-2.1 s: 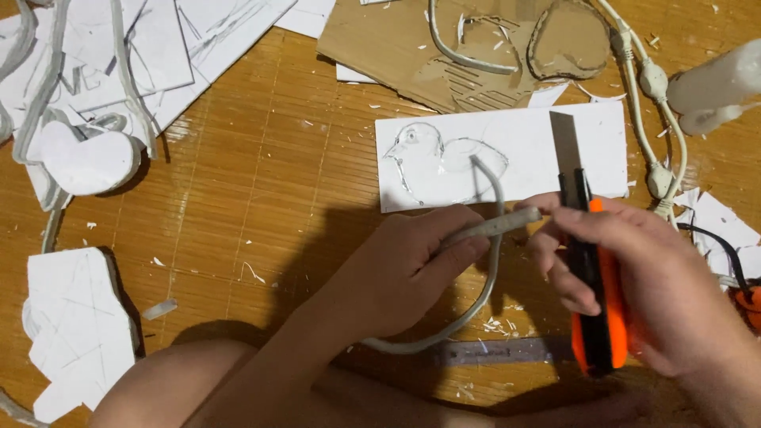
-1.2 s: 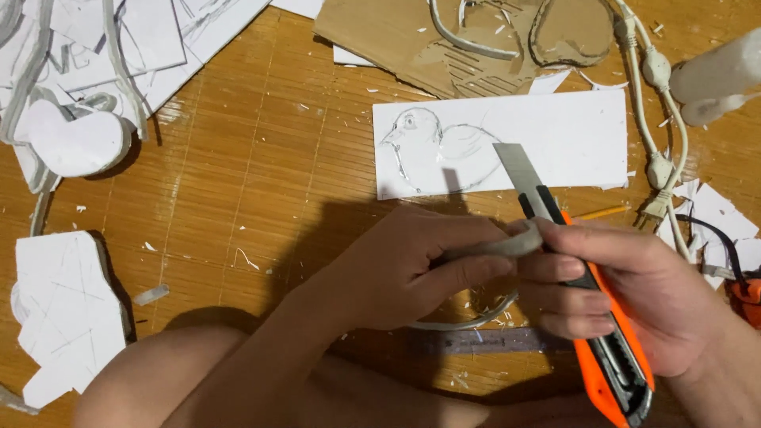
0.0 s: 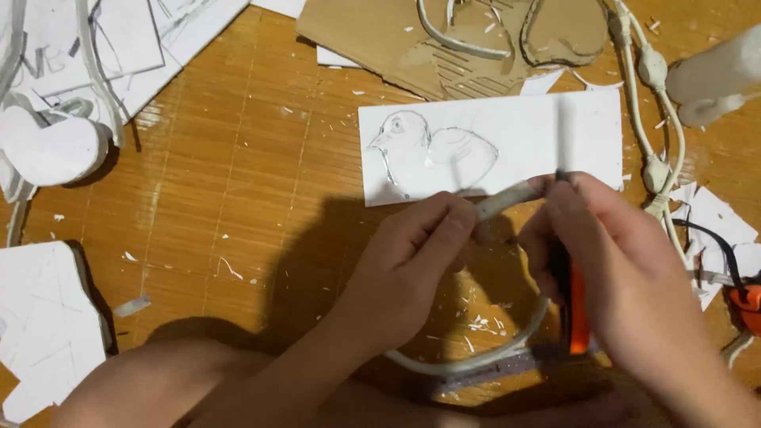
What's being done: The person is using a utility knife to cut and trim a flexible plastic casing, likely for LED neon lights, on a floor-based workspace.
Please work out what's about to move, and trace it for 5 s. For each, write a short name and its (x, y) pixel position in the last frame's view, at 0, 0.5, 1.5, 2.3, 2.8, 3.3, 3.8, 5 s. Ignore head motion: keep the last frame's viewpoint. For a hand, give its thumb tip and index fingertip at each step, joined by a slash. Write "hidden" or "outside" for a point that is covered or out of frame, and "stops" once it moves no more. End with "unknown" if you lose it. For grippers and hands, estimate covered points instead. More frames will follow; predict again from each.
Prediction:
orange and black utility knife: (572, 267) (540, 235) (541, 236) (537, 234) (534, 216) (527, 219) (531, 224) (526, 227)
flexible white LED neon strip: (446, 369) (443, 374) (437, 373) (451, 382) (453, 379) (453, 384) (454, 384) (456, 396)
left hand: (464, 220)/(481, 245) (451, 202)/(471, 180) (446, 193)/(475, 168) (468, 201)/(486, 152) (474, 200)/(474, 131) (466, 193)/(482, 135) (462, 195)/(485, 150) (464, 193)/(486, 202)
right hand: (558, 196)/(535, 256) (502, 237)/(514, 200) (506, 218)/(518, 137) (504, 219)/(504, 143) (507, 211)/(508, 189) (496, 217)/(512, 129) (495, 212)/(507, 129) (495, 222)/(498, 143)

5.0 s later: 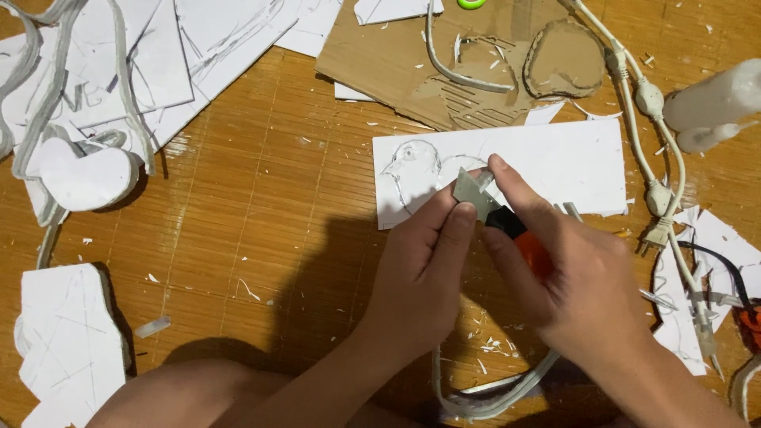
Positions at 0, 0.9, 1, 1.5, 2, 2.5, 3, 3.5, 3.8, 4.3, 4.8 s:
orange and black utility knife: (527, 246) (566, 257) (585, 235) (592, 240) (592, 240) (588, 239) (579, 238) (545, 246) (544, 247) (536, 249) (529, 249)
flexible white LED neon strip: (464, 410) (461, 401) (462, 397) (465, 387) (465, 384) (463, 386) (465, 395) (466, 401) (471, 405) (481, 411) (482, 411)
left hand: (468, 215)/(488, 223) (482, 226)/(495, 164) (487, 236)/(501, 167) (495, 256)/(504, 182) (501, 254)/(506, 182) (502, 258)/(512, 191) (482, 232)/(509, 183) (480, 220)/(504, 177) (476, 219)/(503, 181) (471, 214)/(499, 231) (464, 212)/(498, 203)
right hand: (496, 241)/(498, 167) (577, 187)/(491, 153) (541, 233)/(511, 185) (527, 229)/(520, 214) (522, 237)/(520, 211) (534, 235)/(522, 217) (523, 234)/(521, 252) (512, 230)/(504, 203) (511, 231)/(511, 211) (504, 232)/(503, 198) (501, 229)/(501, 196)

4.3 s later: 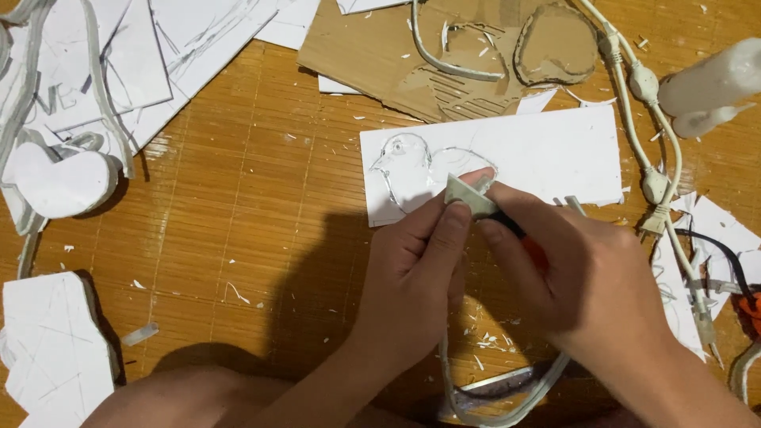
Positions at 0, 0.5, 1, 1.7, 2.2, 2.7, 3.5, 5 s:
flexible white LED neon strip: (473, 417) (474, 417) (476, 415) (483, 417) (480, 411) (478, 407) (481, 385) (452, 399)
left hand: (460, 213)/(489, 229) (452, 211)/(488, 200) (454, 214)/(483, 197) (453, 214)/(486, 218) (453, 219)/(482, 196) (456, 216)/(484, 202) (457, 217)/(481, 206) (467, 230)/(492, 213)
right hand: (494, 230)/(493, 194) (492, 227)/(490, 192) (492, 228)/(489, 197) (489, 231)/(487, 211) (482, 233)/(483, 209) (486, 235)/(477, 216) (480, 230)/(473, 191) (493, 243)/(489, 160)

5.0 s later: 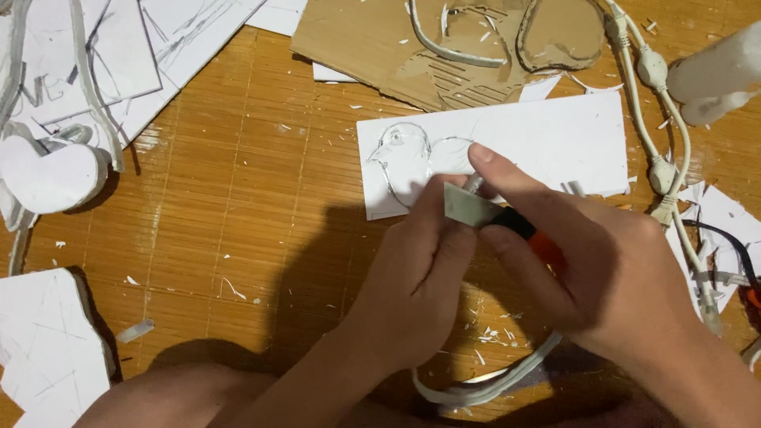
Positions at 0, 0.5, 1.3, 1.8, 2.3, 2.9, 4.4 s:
flexible white LED neon strip: (452, 398) (429, 405) (453, 418) (447, 414) (448, 411) (454, 403) (476, 412)
left hand: (467, 224)/(492, 206) (460, 214)/(473, 210) (479, 222)/(483, 250) (479, 220)/(475, 253) (477, 220)/(471, 259) (483, 220)/(485, 237) (470, 230)/(492, 201)
right hand: (494, 237)/(490, 151) (502, 217)/(500, 144) (505, 229)/(498, 143) (501, 229)/(497, 143) (501, 218)/(499, 157) (497, 220)/(497, 150) (507, 218)/(498, 147)

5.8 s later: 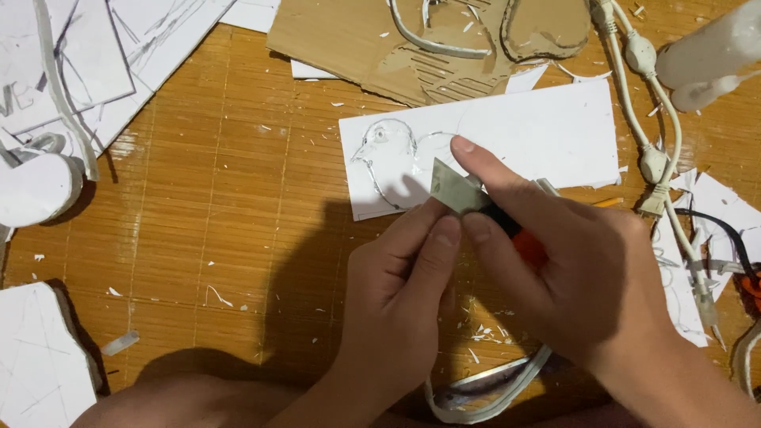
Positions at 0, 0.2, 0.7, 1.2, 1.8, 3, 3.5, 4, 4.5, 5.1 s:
orange and black utility knife: (524, 244) (526, 242) (523, 243) (524, 243) (561, 220) (610, 242) (605, 287) (596, 286) (566, 283) (566, 265)
flexible white LED neon strip: (464, 416) (462, 415) (459, 412) (463, 415) (455, 411) (462, 344) (475, 338) (563, 281) (558, 292) (514, 285)
left hand: (448, 236)/(472, 196) (447, 234)/(473, 204) (450, 233)/(478, 209) (446, 232)/(478, 237) (455, 234)/(479, 204) (479, 248)/(489, 218) (496, 257)/(513, 226) (538, 309)/(574, 231) (551, 318)/(572, 257) (544, 329)/(517, 263)
right hand: (479, 221)/(467, 155) (477, 227)/(476, 140) (482, 220)/(470, 161) (480, 225)/(470, 156) (502, 195)/(484, 187) (568, 187)/(551, 206) (569, 201)/(541, 214) (576, 221)/(547, 231) (551, 206)/(507, 225) (552, 186)/(507, 220)

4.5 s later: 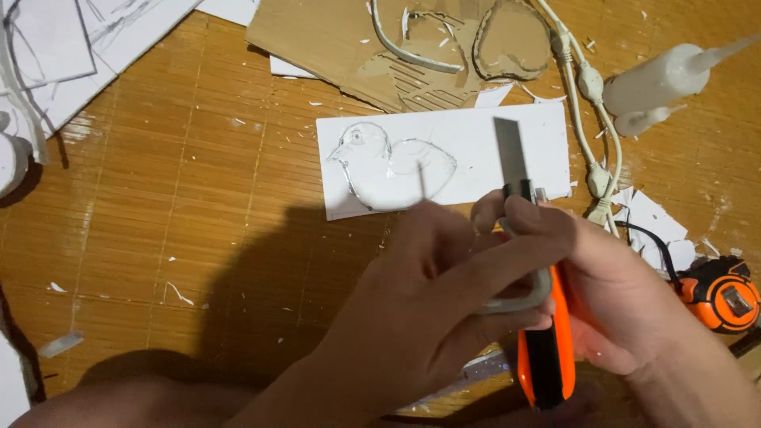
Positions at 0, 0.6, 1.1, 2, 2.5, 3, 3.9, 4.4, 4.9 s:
orange and black utility knife: (539, 285) (536, 269) (554, 257) (582, 308) (576, 322) (558, 341) (557, 352) (605, 288) (595, 291)
flexible white LED neon strip: (535, 294) (493, 288) (491, 293) (484, 286) (494, 288) (488, 306) (484, 314) (473, 273) (466, 234)
left hand: (533, 318)/(553, 260) (527, 330)/(505, 265) (529, 330)/(490, 283) (498, 346)/(501, 279) (524, 362)/(506, 258) (516, 387)/(499, 300) (502, 394)/(482, 297) (493, 316)/(487, 263) (483, 256)/(403, 128)
right hand: (526, 212)/(483, 229) (525, 193)/(482, 225) (592, 168)/(507, 258) (536, 329)/(502, 234) (510, 352)/(494, 235) (514, 353)/(480, 245) (513, 378)/(477, 252) (559, 304)/(513, 207) (608, 242)/(539, 277)

